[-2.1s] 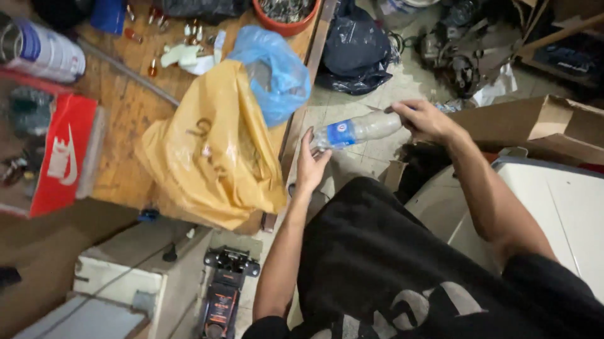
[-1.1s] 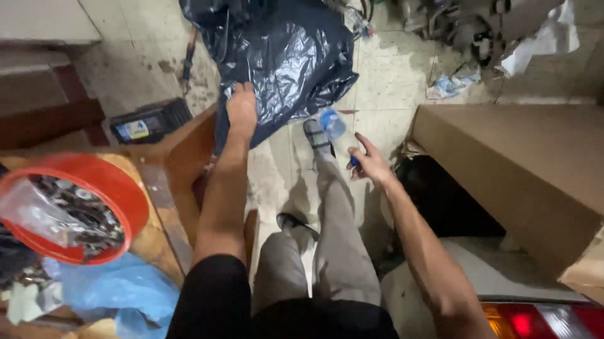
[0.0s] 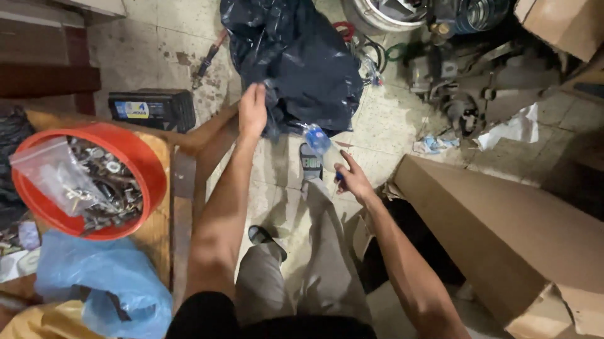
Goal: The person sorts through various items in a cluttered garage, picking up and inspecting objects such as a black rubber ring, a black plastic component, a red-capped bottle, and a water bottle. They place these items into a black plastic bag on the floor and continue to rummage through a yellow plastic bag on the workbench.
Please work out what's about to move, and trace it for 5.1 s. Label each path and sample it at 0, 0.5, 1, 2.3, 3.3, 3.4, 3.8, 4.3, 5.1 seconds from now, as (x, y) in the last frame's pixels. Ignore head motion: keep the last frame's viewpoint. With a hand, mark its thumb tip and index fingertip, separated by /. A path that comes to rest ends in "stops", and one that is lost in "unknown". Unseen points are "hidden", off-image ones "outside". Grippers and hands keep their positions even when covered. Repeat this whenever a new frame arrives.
clear water bottle with blue label: (324, 149) (298, 110) hidden hidden hidden hidden hidden hidden hidden
large black garbage bag: (297, 66) (281, 65) (293, 56) (319, 72) stops
blue plastic bag: (104, 281) (104, 281) (104, 281) outside outside outside outside (286, 294) (369, 134)
yellow plastic bag with brown lettering: (47, 323) (47, 323) (47, 323) outside (78, 338) stops
left hand: (261, 82)/(257, 82) (268, 76)/(273, 67) (271, 82)/(267, 58) outside outside outside outside (287, 305)/(280, 279) (348, 137)/(343, 124)
right hand: (336, 164)/(342, 152) (293, 96)/(300, 80) (304, 97)/(315, 68) (97, 303)/(92, 291) outside outside outside/(168, 333) (268, 286)/(282, 251) (372, 135)/(383, 118)

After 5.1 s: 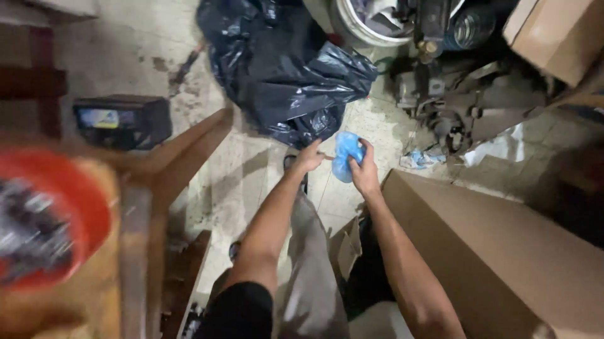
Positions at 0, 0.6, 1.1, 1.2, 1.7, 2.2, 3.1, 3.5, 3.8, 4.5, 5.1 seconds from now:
large black garbage bag: (288, 71) (270, 67) (272, 68) (268, 79) (264, 89) (256, 101) stops
blue plastic bag: (346, 154) (300, 121) (254, 106) (261, 111) hidden hidden hidden hidden hidden hidden hidden
left hand: (326, 155)/(322, 141) (243, 42)/(192, 33) (226, 69)/(222, 60) (241, 103)/(240, 92) (177, 103)/(178, 89) (204, 262)/(179, 227) outside outside outside outside outside
right hand: (349, 156)/(361, 138) (306, 124)/(302, 108) (254, 99)/(238, 84) (253, 94)/(238, 80) (275, 85)/(277, 79) (211, 256)/(221, 244) outside outside outside outside unknown

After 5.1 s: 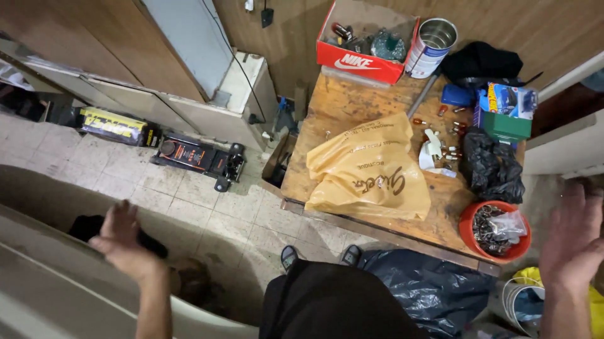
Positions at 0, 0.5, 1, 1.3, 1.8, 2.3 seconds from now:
left hand: (93, 244)/(116, 208) (211, 196)/(223, 156) (326, 200)/(330, 161) (357, 200)/(350, 165) (362, 200)/(356, 168) (343, 204)/(338, 172)
right hand: (594, 215)/(574, 194) (487, 202)/(464, 146) (398, 205)/(372, 156) (376, 207)/(355, 159) (373, 204)/(360, 162) (376, 205)/(368, 165)

